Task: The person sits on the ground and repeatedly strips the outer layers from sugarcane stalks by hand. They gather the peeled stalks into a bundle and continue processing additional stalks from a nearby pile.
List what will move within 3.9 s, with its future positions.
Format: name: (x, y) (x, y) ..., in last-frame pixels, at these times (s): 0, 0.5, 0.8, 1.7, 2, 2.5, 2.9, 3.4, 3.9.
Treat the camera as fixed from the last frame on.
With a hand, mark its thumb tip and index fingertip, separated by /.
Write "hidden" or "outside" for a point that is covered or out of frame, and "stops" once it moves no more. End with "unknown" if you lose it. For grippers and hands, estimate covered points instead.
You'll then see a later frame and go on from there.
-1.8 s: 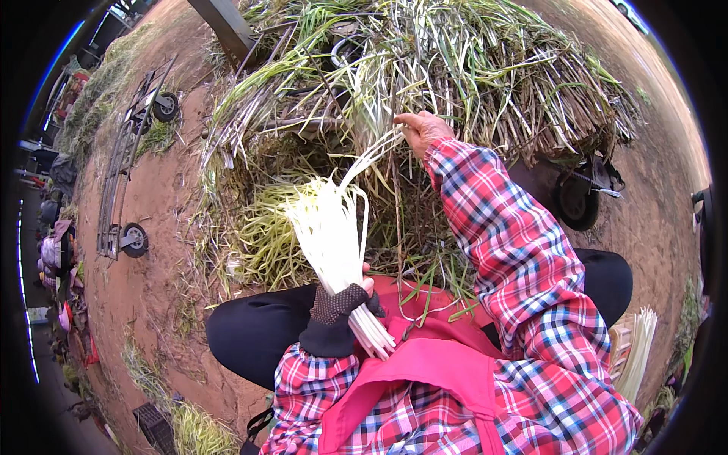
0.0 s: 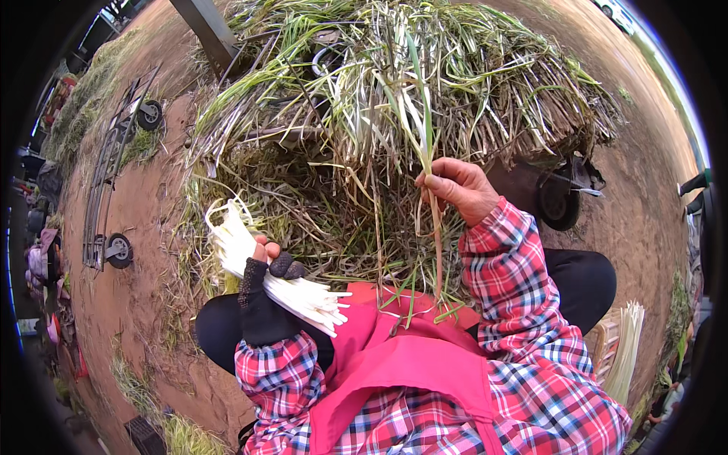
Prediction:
bundle of peeled white stalks: (276, 281) (283, 251) (300, 246) (315, 239) (336, 243) (341, 251) (333, 253) (310, 264) (307, 263)
leafy stalk with brown sheath: (430, 182) (341, 249) (345, 246) (357, 247) (369, 244) (389, 231) (443, 170) (344, 258) (341, 260)
left hand: (255, 252)/(259, 243) (320, 247)/(305, 237) (339, 249)/(328, 238) (354, 244)/(338, 233) (370, 256)/(359, 246) (371, 257)/(364, 248) (367, 259)/(365, 251) (319, 254)/(322, 246) (321, 253)/(317, 245)
right hand: (429, 170)/(421, 175) (348, 260)/(347, 261) (348, 242)/(352, 245) (400, 242)/(402, 238) (372, 240)/(369, 240) (392, 226)/(389, 228) (443, 161)/(443, 164) (392, 277)/(378, 265) (407, 253)/(401, 224)

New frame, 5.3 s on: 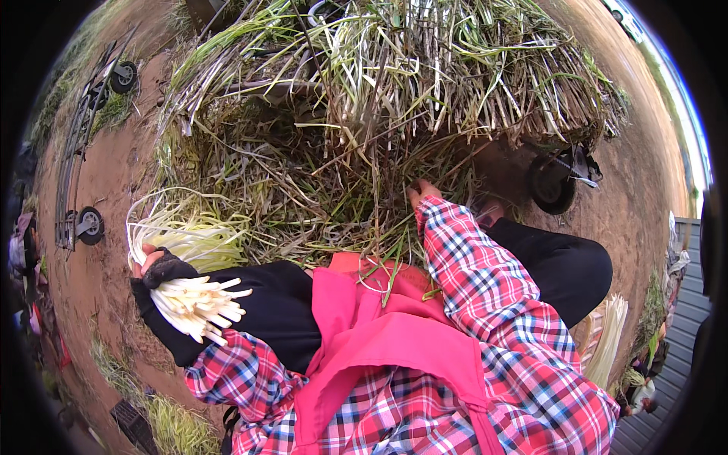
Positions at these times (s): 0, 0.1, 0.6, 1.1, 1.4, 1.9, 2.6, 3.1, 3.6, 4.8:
bundle of peeled white stalks: (182, 290) (184, 293) (191, 289) (189, 291) (193, 289) (189, 289) (188, 286) (188, 285) (194, 287) (207, 280)
pale stalk strip: hidden hidden hidden hidden hidden hidden (364, 102) (355, 138) hidden hidden
left hand: (133, 265)/(144, 246) (135, 265)/(146, 245) (143, 261)/(154, 241) (145, 260)/(155, 242) (145, 256)/(155, 236) (143, 261)/(152, 243) (145, 260)/(154, 241) (145, 259)/(155, 241) (152, 257)/(162, 240) (169, 252)/(178, 229)
right hand: (408, 188)/(414, 183) (386, 213)/(389, 208) (364, 140)/(357, 124) (414, 228)/(416, 223) (361, 161)/(369, 154) (338, 201)/(333, 191) (361, 154)/(371, 153) (342, 178)/(343, 176) (366, 146)/(376, 130) (327, 185)/(335, 186)

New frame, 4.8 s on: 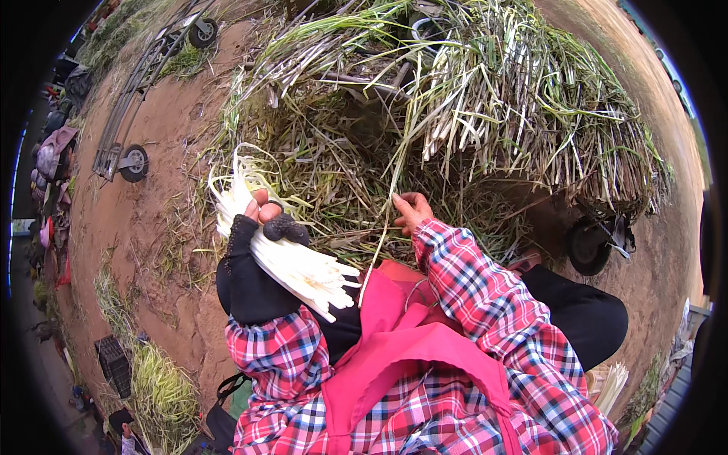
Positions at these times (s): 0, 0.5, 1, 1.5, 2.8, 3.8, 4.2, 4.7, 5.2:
bundle of peeled white stalks: (279, 250) (279, 242) (301, 207) (299, 204) (287, 215) (216, 249) (231, 254) (246, 247) (256, 244)
leafy stalk with brown sheath: (394, 193) (371, 202) (367, 217) (366, 228) (331, 210) hidden hidden hidden hidden
handful of unpeeled green stalks: hidden hidden hidden hidden hidden (543, 99) (543, 99) (537, 90) (575, 121)
left hand: (248, 211)/(262, 191) (281, 215)/(278, 193) (344, 203)/(333, 189) (334, 198)/(325, 193) (313, 201)/(310, 192) (176, 231)/(176, 219) (185, 217)/(196, 186) (215, 201)/(228, 183) (217, 203)/(230, 186)
right hand: (397, 194)/(401, 197) (371, 212)/(376, 221) (372, 231)/(387, 229) (374, 226)/(379, 223) (367, 251)/(363, 257) (452, 239)/(456, 220) (516, 123)/(514, 121) (520, 100)/(541, 84) (583, 129)/(588, 130)

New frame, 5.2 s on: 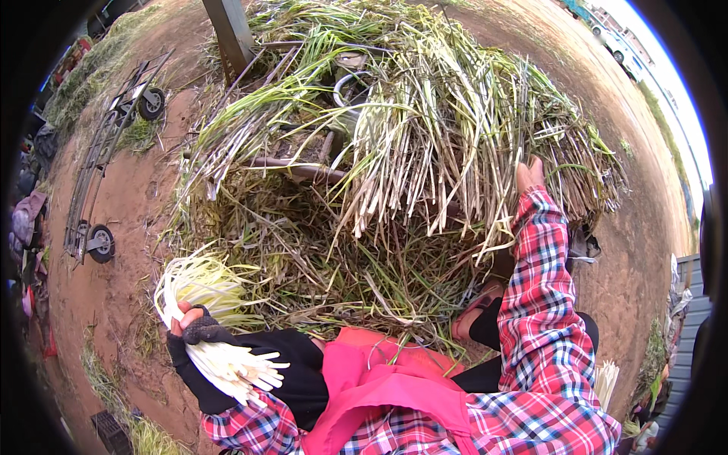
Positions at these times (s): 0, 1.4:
handful of unpeeled green stalks: (510, 154) (485, 146)
left hand: (173, 321)/(180, 306) (188, 326)/(194, 311)
right hand: (521, 155)/(528, 153) (408, 157)/(418, 157)

